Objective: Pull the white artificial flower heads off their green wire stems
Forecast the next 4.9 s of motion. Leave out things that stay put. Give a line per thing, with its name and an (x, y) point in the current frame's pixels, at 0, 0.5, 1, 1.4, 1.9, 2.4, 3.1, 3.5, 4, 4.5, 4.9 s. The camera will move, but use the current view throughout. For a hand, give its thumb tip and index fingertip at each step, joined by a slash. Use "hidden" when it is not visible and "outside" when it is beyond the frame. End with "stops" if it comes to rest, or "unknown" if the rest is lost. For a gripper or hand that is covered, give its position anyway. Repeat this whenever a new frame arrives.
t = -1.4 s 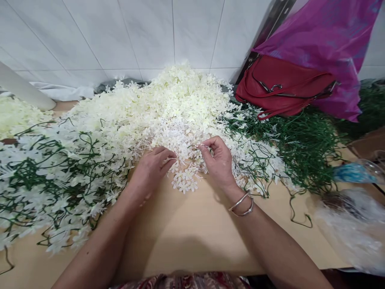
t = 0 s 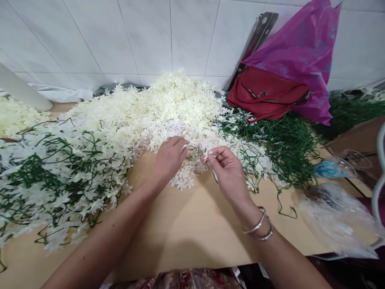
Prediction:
green wire stem: (189, 151) (191, 142) (182, 156) (181, 159) (181, 160) (183, 161) (182, 160) (179, 160) stops
white flower head: (206, 157) (197, 169) (197, 166) (194, 172) stops
left hand: (187, 148)/(189, 147) (182, 141)/(179, 141) (184, 159)/(178, 160) (185, 167)/(179, 170) (188, 169)/(181, 172) (190, 170)/(182, 171) (189, 168)/(185, 169) (189, 170)/(187, 177) (188, 171)/(186, 179) (188, 170)/(192, 177) (188, 172)/(191, 175)
right hand: (207, 155)/(210, 155) (199, 168)/(199, 169) (199, 167)/(200, 168) (194, 171)/(194, 172) (193, 171)/(194, 170) (193, 172)/(194, 173) (192, 170)/(194, 171) (192, 171)/(194, 172) (188, 173)/(191, 175) (193, 171)/(195, 170) (191, 172)/(193, 170)

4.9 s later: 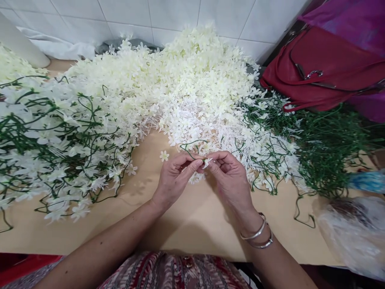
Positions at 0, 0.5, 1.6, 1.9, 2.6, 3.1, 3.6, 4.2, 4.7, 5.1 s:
green wire stem: (191, 147) (192, 149) (193, 183) (193, 174) (193, 174) (193, 176) (197, 169) (199, 170) (200, 169) (197, 172)
white flower head: (207, 163) (206, 167) (210, 174) (209, 172) (210, 176) (210, 176) (213, 173) stops
left hand: (202, 161)/(204, 165) (207, 163)/(199, 168) (204, 173)/(203, 177) (206, 172)/(203, 178) (205, 174)/(205, 177) (207, 176)/(206, 180) (204, 168)/(205, 171) (204, 170)/(205, 172) (204, 168)/(206, 171) (205, 170)/(205, 174)
right hand: (206, 161)/(208, 160) (205, 165)/(206, 163) (209, 176)/(213, 172) (209, 173)/(213, 170) (210, 175)/(212, 173) (208, 174)/(212, 174) (213, 170)/(215, 169) (211, 170)/(212, 169) stops

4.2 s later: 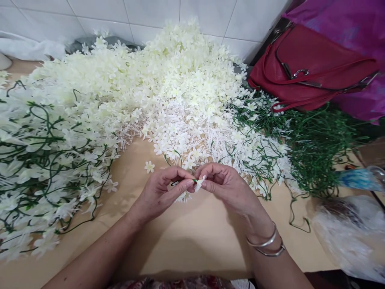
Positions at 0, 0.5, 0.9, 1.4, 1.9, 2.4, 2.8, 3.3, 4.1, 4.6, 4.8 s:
green wire stem: (188, 181) (188, 180) (185, 183) (187, 184) (184, 183) (185, 176) (183, 176) (186, 239) (163, 236) stops
white flower head: (200, 183) (201, 183) (200, 183) (198, 185) (196, 182) (200, 172) (198, 171) (193, 244) (186, 231) stops
white flower head: hidden hidden hidden hidden hidden hidden hidden hidden (166, 175) (135, 170) (134, 168)
left hand: (192, 182)/(194, 184) (192, 181)/(195, 182) (193, 182)/(193, 186) (191, 183)/(191, 188) (191, 181)/(190, 187) (189, 181)/(193, 177) (186, 183)/(190, 181) (186, 251)/(194, 252) (162, 179)/(160, 172) (134, 170)/(133, 167) (134, 169)/(132, 167)
right hand: (199, 183)/(200, 182) (200, 184)/(202, 183) (199, 184)/(200, 183) (195, 184)/(196, 184) (191, 182)/(196, 182) (203, 187)/(200, 172) (203, 181)/(201, 171) (195, 188)/(196, 188) (180, 182)/(182, 182) (178, 176)/(176, 182) (166, 171)/(162, 176)

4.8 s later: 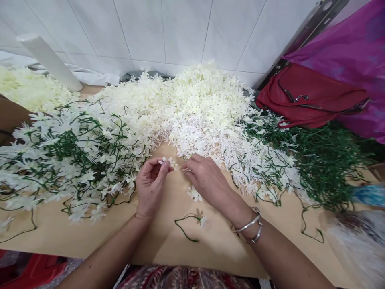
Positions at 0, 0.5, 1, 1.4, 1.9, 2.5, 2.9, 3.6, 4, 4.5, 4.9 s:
green wire stem: (183, 224) (183, 224) (183, 224) (183, 224) (183, 224) (183, 224) (183, 224) (194, 218) (200, 223) (233, 76) (202, 64)
white flower head: (203, 221) (203, 221) (203, 221) (203, 221) (203, 221) (203, 221) (203, 221) (201, 220) (216, 250) (226, 202) (234, 161)
white flower head: (167, 162) (174, 164) (187, 165) (203, 153) (209, 159) (209, 161) (214, 161) (224, 157) (221, 157) (258, 61) (293, 52)
left hand: (168, 162)/(165, 162) (174, 163)/(171, 163) (187, 162)/(185, 162) (210, 152)/(202, 154) (211, 156)/(209, 157) (209, 161)/(211, 158) (207, 166)/(213, 161) (193, 240)/(193, 245) (214, 217)/(212, 219) (239, 77)/(240, 81) (209, 55)/(205, 69)
right hand: (188, 169)/(185, 173) (189, 167)/(185, 173) (221, 147)/(218, 149) (219, 156)/(223, 153) (213, 160)/(215, 161) (214, 161)/(214, 167) (214, 162)/(213, 156) (224, 158)/(228, 159) (221, 157)/(223, 156) (253, 70)/(261, 68) (291, 43)/(285, 51)

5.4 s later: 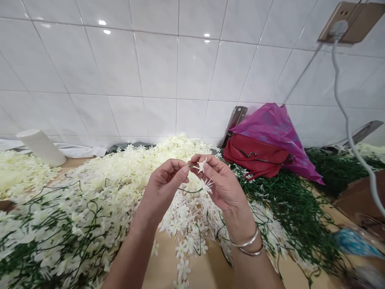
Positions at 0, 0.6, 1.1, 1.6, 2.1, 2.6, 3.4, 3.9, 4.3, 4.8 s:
green wire stem: (188, 181) (188, 183) (188, 185) (190, 188) (191, 189) (192, 181) (194, 191) hidden hidden hidden
white flower head: (202, 166) (201, 170) (197, 170) (197, 172) (195, 174) (200, 170) (201, 178) hidden hidden hidden
left hand: (188, 167)/(188, 172) (190, 169)/(190, 174) (190, 172)/(190, 174) (191, 173)/(192, 176) (192, 173)/(191, 175) (194, 173)/(194, 174) (194, 178)/(195, 180) (119, 154)/(132, 140) (175, 172)/(176, 174) (175, 191)/(177, 193)
right hand: (200, 164)/(199, 164) (200, 167)/(198, 169) (197, 169)/(196, 169) (196, 172)/(197, 173) (195, 172)/(197, 171) (204, 168)/(200, 164) (203, 180)/(205, 175) (198, 173)/(200, 173) (197, 187)/(195, 188) (204, 178)/(201, 177)

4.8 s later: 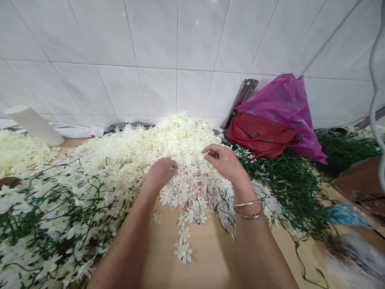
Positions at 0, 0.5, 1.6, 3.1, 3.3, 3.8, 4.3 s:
white flower head: (203, 155) (205, 151) hidden (189, 126) (190, 132) (194, 160) (189, 159)
small white flower stamen: hidden (174, 166) (172, 166) (176, 133) (178, 141) (184, 161) (186, 158)
left hand: (176, 169)/(178, 171) (174, 166)/(179, 163) (175, 165)/(177, 168) (176, 127)/(172, 130) (179, 138)/(173, 137) (189, 159)/(182, 158) (193, 158)/(187, 158)

